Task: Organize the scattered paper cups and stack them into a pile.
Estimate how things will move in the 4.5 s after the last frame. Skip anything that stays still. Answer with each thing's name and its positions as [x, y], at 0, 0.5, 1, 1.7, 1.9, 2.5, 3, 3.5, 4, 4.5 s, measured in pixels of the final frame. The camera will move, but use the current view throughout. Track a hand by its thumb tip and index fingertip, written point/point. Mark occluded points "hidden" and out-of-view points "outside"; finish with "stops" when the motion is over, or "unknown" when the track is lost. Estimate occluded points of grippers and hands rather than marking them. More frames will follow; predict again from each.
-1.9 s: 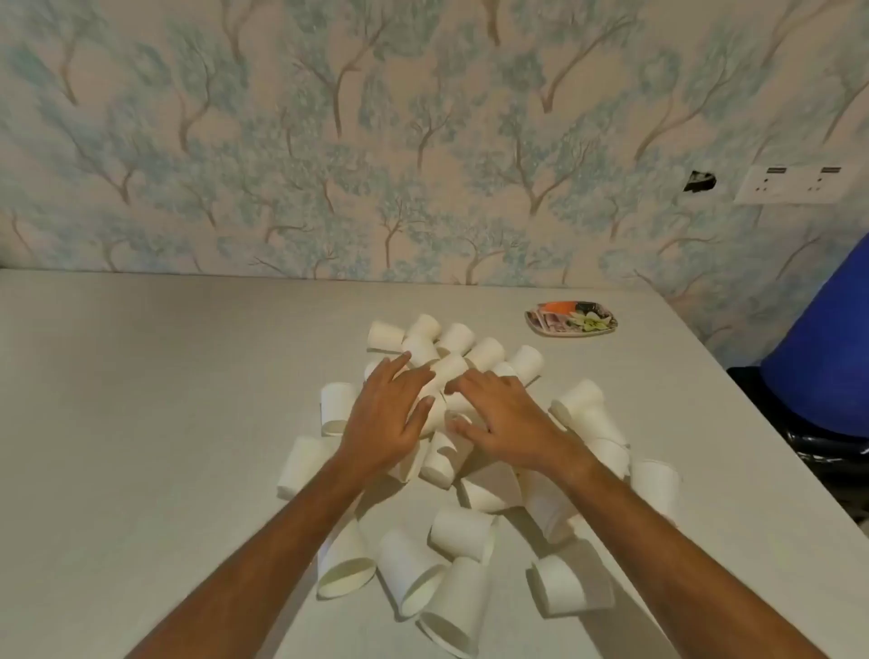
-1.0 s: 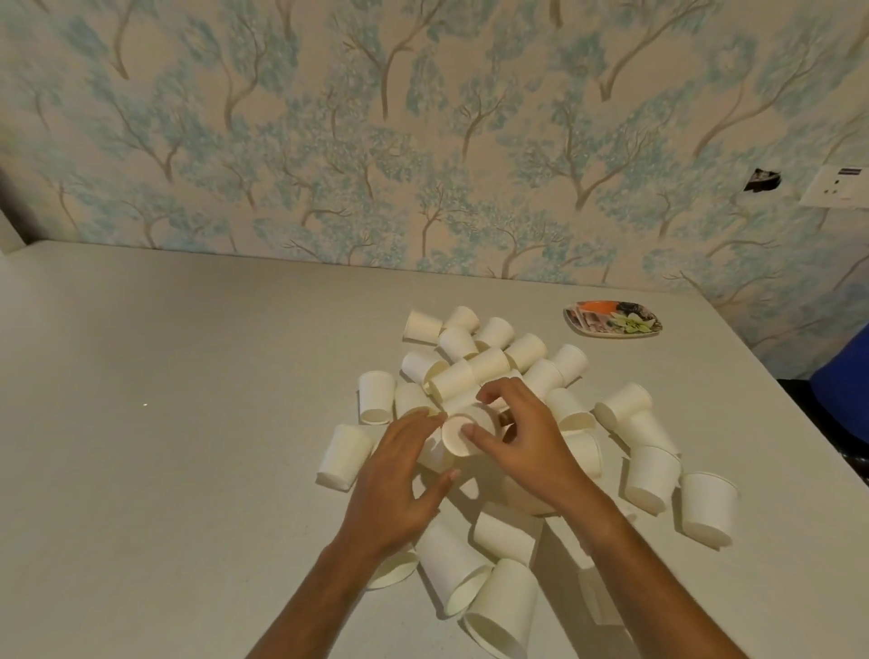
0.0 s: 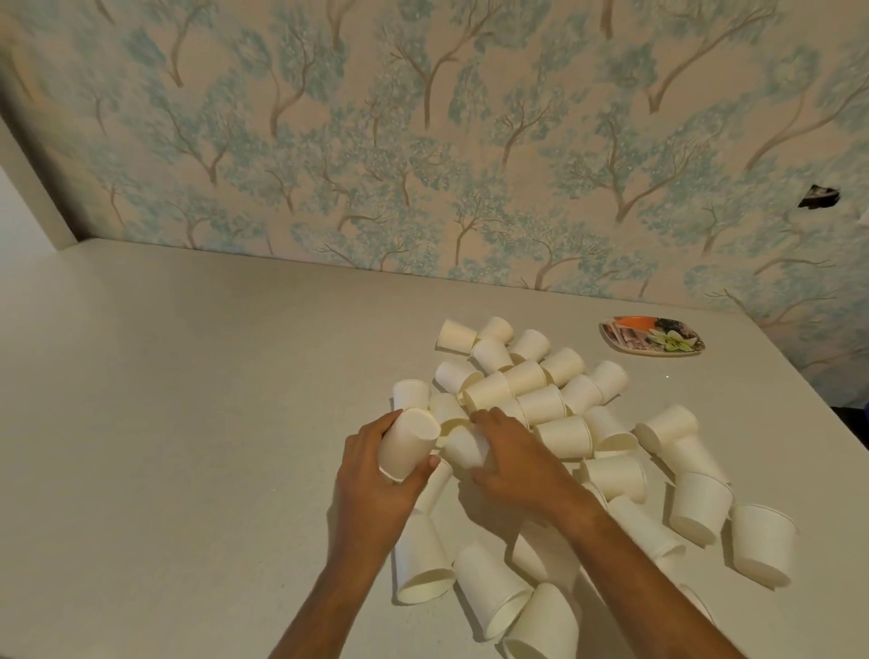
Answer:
stack of white paper cups: [407, 443] [438, 442] [419, 447] [343, 441] [315, 444] [323, 437] [375, 427] [344, 437] [306, 429] [312, 436]
white paper cup: [464, 448] [487, 384] [477, 398] hidden hidden hidden hidden hidden hidden hidden
white paper cup: hidden hidden hidden [406, 480] [406, 479] [420, 448] [411, 451] [355, 417] hidden hidden
white paper cup: [375, 467] [375, 467] [375, 467] [375, 467] [375, 467] [375, 467] [375, 467] [375, 467] [360, 468] [390, 401]
left hand: [439, 463]/[393, 413] [471, 459]/[426, 400] [423, 440]/[383, 397] [315, 425]/[330, 421] [284, 428]/[305, 428] [297, 422]/[307, 416] [351, 403]/[363, 402] [328, 400]/[354, 408] [283, 402]/[305, 414] [281, 417]/[314, 425]
right hand: [466, 463]/[470, 414] [492, 401]/[503, 355] [459, 414]/[503, 368] [409, 434]/[416, 399] [394, 498]/[397, 425] [398, 470]/[421, 403] [385, 489]/[397, 383] [345, 443]/[366, 390] [370, 491]/[347, 430] [369, 418]/[388, 378]

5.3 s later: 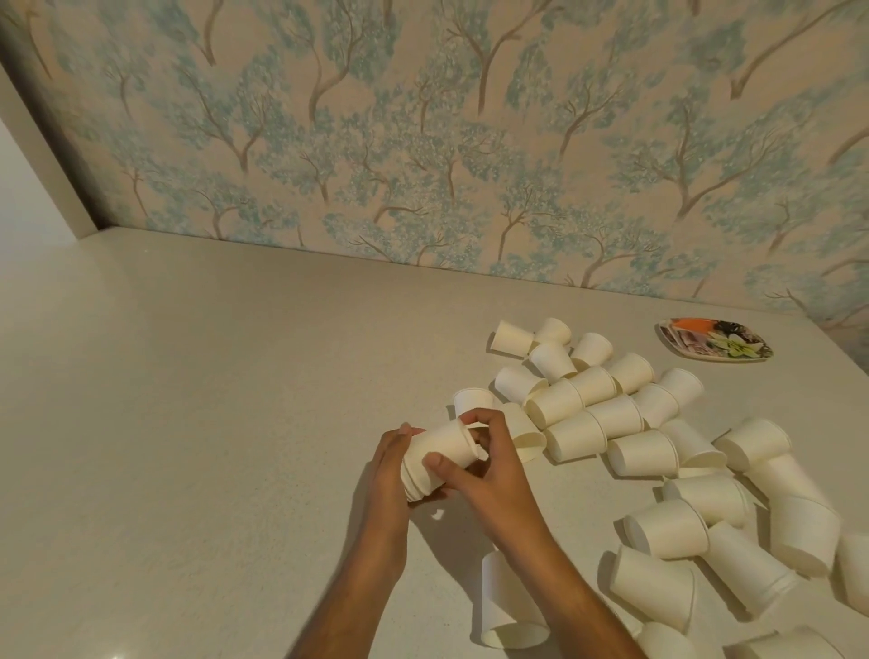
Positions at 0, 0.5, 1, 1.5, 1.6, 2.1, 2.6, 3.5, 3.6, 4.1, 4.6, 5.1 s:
stack of white paper cups: [429, 462] [431, 461] [445, 523] [451, 564] [458, 567] [502, 566] [527, 565] [543, 557] [543, 544] [551, 550] [586, 559] [663, 561]
white paper cup: [511, 603] [507, 596] [517, 571] [524, 555] [515, 567] hidden hidden hidden hidden hidden hidden hidden
white paper cup: [590, 620] [590, 620] [590, 620] [590, 620] [590, 620] [590, 620] [599, 592] [564, 544] hidden hidden hidden hidden
white paper cup: [663, 643] [663, 643] [663, 643] [663, 643] [663, 643] [663, 643] [663, 643] [663, 643] [663, 643] outside [698, 561] [721, 568]
left hand: [402, 434]/[423, 441] [412, 445]/[416, 439] [423, 494]/[424, 481] [435, 532]/[447, 519] [447, 531]/[457, 518] [475, 530]/[480, 516] [504, 531]/[505, 515] [529, 516]/[522, 510] [517, 515]/[514, 508] [533, 518]/[522, 502] [576, 524]/[559, 509] [653, 517]/[627, 507]
right hand: [428, 459]/[460, 421] [465, 608]/[484, 502] [497, 586]/[507, 528] [531, 550]/[565, 548] [524, 570]/[559, 549] [596, 574]/[611, 538] [584, 610]/[596, 534] [586, 560]/[598, 509] [636, 569]/[630, 523] outside/[628, 605] [688, 559]/[718, 545] [722, 570]/[725, 552]

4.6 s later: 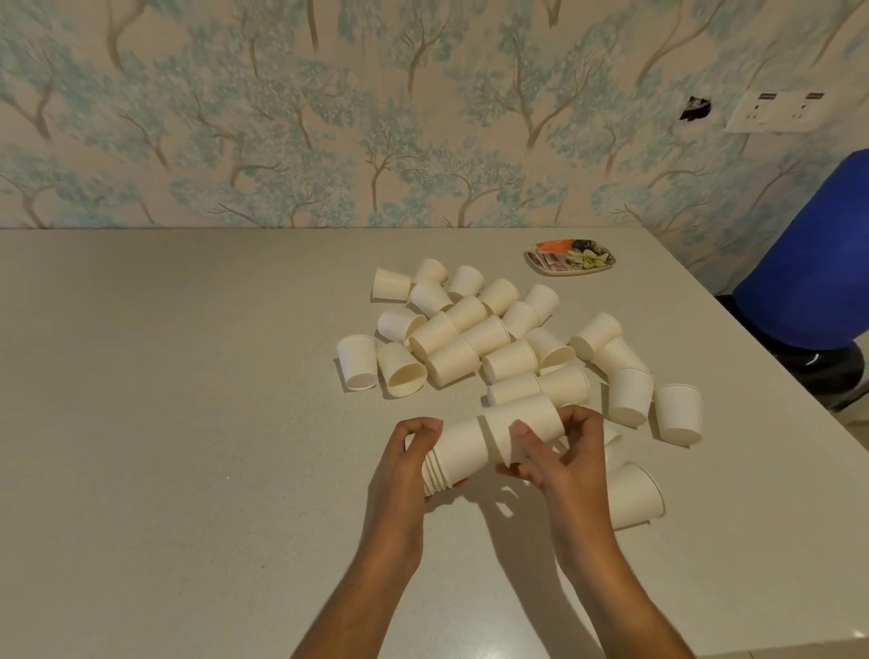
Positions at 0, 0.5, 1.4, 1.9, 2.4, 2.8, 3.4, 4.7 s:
stack of white paper cups: [454, 455] [514, 439] [572, 487] [601, 494] [629, 464] [608, 464] [614, 473] [644, 446]
white paper cup: [523, 427] [569, 418] hidden hidden hidden hidden hidden hidden
white paper cup: [631, 496] [631, 496] [626, 502] [657, 451] [628, 456] hidden hidden hidden
white paper cup: [588, 431] [588, 431] [588, 431] [588, 431] [588, 431] [585, 411] [619, 392] hidden
left hand: [437, 428]/[432, 421] [499, 405]/[488, 405] [562, 460]/[547, 454] [588, 466]/[596, 466] [639, 447]/[621, 443] [597, 447]/[598, 440] [595, 460]/[601, 454] [647, 436]/[611, 438]
right hand: [520, 428]/[547, 414] [546, 430]/[555, 418] [627, 527]/[617, 475] [679, 452]/[681, 411] [703, 439]/[671, 430] [607, 445]/[587, 387] [616, 415]/[605, 361] [679, 430]/[681, 376]

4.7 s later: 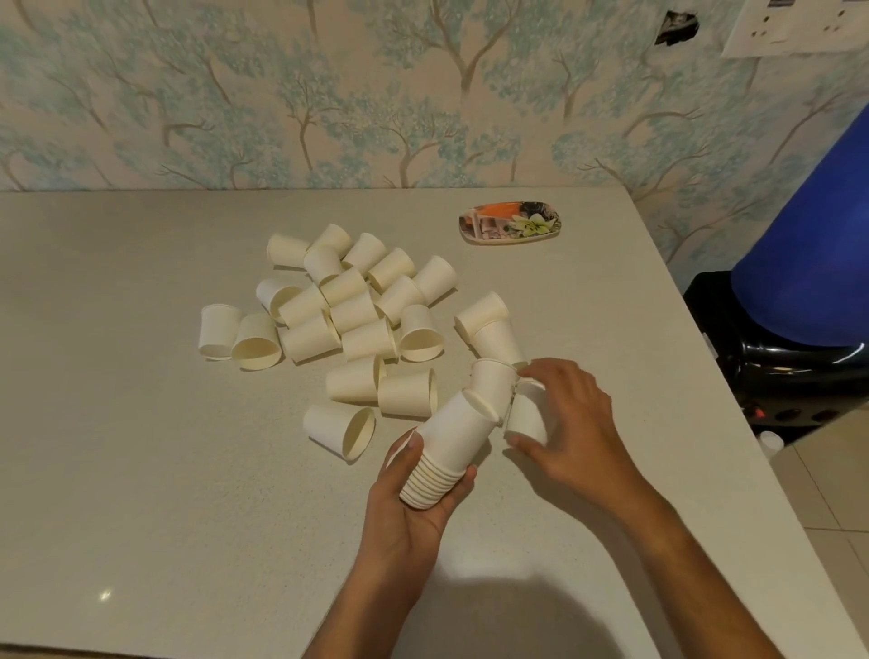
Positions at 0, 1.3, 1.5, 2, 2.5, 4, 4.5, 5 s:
stack of white paper cups: [448, 450] [473, 448] [464, 441] [455, 434] [453, 431] [459, 422] [461, 428] [374, 398]
white paper cup: [530, 414] [499, 430] hidden hidden hidden hidden hidden hidden
white paper cup: [492, 385] [492, 385] [492, 385] [493, 374] [557, 339] hidden hidden hidden
white paper cup: [496, 342] [496, 342] [496, 342] [496, 342] [496, 342] [534, 340] [488, 396] hidden
white paper cup: [407, 394] [407, 394] [407, 394] [407, 394] [407, 394] [407, 394] [407, 394] [409, 374]
left hand: [427, 441]/[435, 436] [459, 442]/[453, 428] [439, 436]/[441, 424] [419, 428]/[434, 421] [417, 424]/[441, 414] [424, 412]/[447, 409] [431, 409]/[450, 412] [330, 389]/[361, 389]
right hand: [509, 435]/[521, 374] [553, 378]/[523, 392] [533, 394]/[521, 357] [500, 426]/[470, 378] [550, 344]/[564, 310] [530, 344]/[539, 326] [488, 401]/[479, 359] [415, 398]/[416, 348]

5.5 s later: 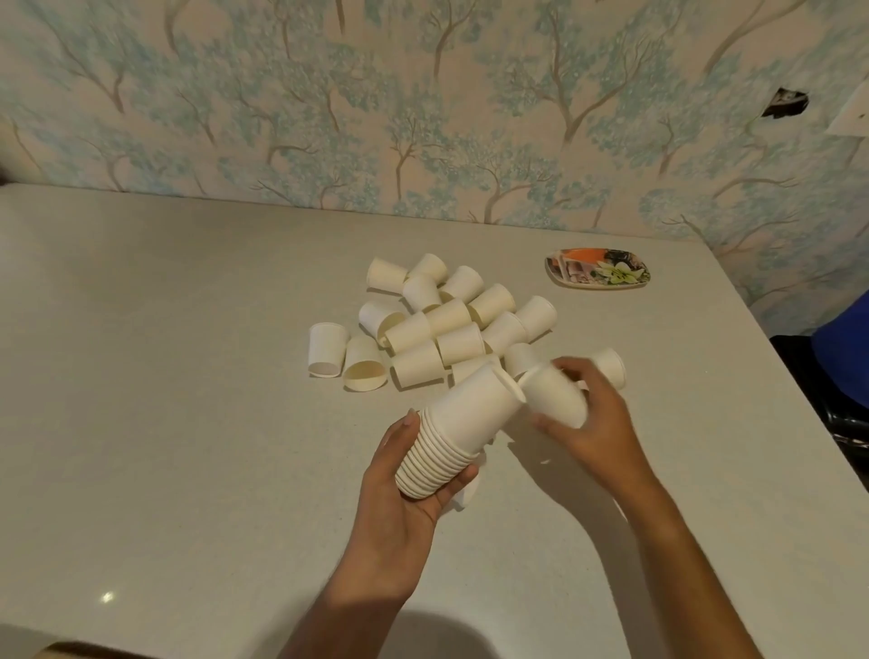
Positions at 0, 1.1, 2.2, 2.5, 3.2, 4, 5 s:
stack of white paper cups: [459, 431] [391, 415] [402, 419] [386, 409] [381, 415] [386, 408] [385, 403]
white paper cup: [467, 486] [467, 486] [430, 375] hidden hidden hidden hidden
white paper cup: [467, 414] [467, 414] [467, 414] [467, 414] [491, 341] hidden hidden
left hand: [419, 425]/[439, 421] [347, 414]/[374, 410] [370, 408]/[393, 409] [343, 410]/[370, 408] [344, 415]/[369, 412] [341, 407]/[369, 404] [342, 402]/[369, 398]
right hand: [531, 418]/[552, 366] [456, 422]/[473, 405] [440, 372]/[461, 349] [468, 373]/[475, 351] [484, 331]/[504, 299] [465, 368]/[470, 338] [477, 390]/[448, 353]

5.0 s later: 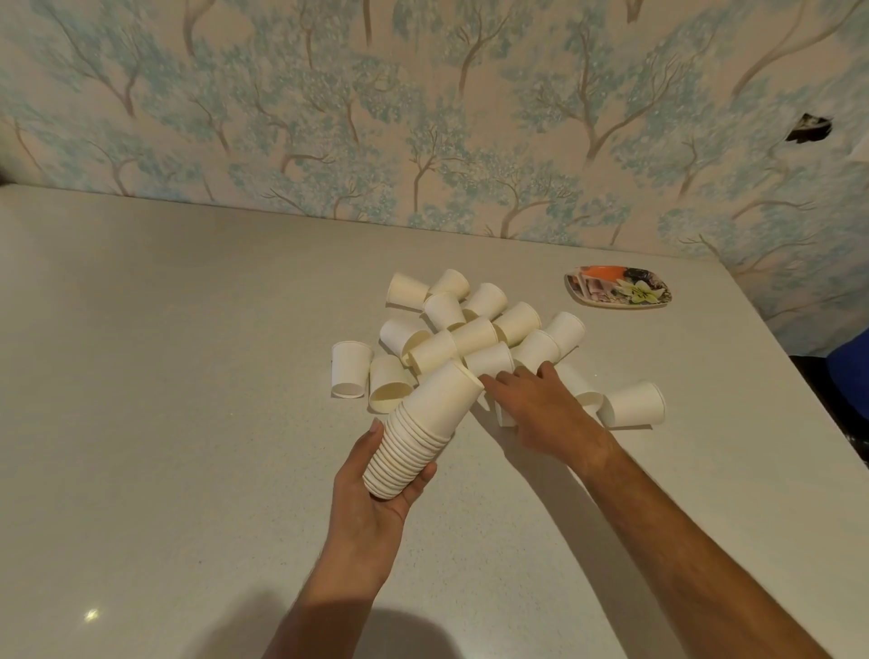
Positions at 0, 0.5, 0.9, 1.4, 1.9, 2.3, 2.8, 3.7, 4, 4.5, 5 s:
stack of white paper cups: [421, 431] [423, 434] [436, 435] [430, 433] [435, 436] [451, 441] [448, 434] [437, 444] [453, 446] [449, 453] [382, 439]
white paper cup: [505, 405] [503, 357] [466, 395] hidden hidden hidden hidden hidden hidden hidden hidden
white paper cup: [580, 389] [568, 390] [561, 390] [554, 391] [539, 409] [537, 353] [478, 395] hidden hidden hidden hidden
white paper cup: [633, 406] [633, 406] [633, 406] [633, 406] [633, 406] [633, 406] [633, 406] [594, 399] [554, 387] [477, 420] hidden
white paper cup: [489, 361] [489, 361] [489, 361] [489, 361] [489, 361] [489, 361] [489, 361] [489, 361] [489, 361] [486, 399] [485, 428]
left hand: [379, 430]/[402, 424] [383, 433]/[404, 428] [394, 431]/[412, 429] [386, 435]/[405, 430] [392, 434]/[413, 430] [408, 439]/[426, 437] [401, 434]/[422, 432] [392, 444]/[412, 441] [413, 446]/[433, 444] [402, 452]/[428, 452] [328, 443]/[360, 444]
right hand: [510, 415]/[480, 376] [510, 355]/[524, 323] [475, 389]/[479, 353] [541, 412]/[550, 372] [531, 436]/[527, 368] [543, 351]/[561, 321] [495, 406]/[510, 368] [611, 383]/[602, 376] [580, 364]/[542, 353] [523, 383]/[471, 387] [470, 446]/[500, 397]

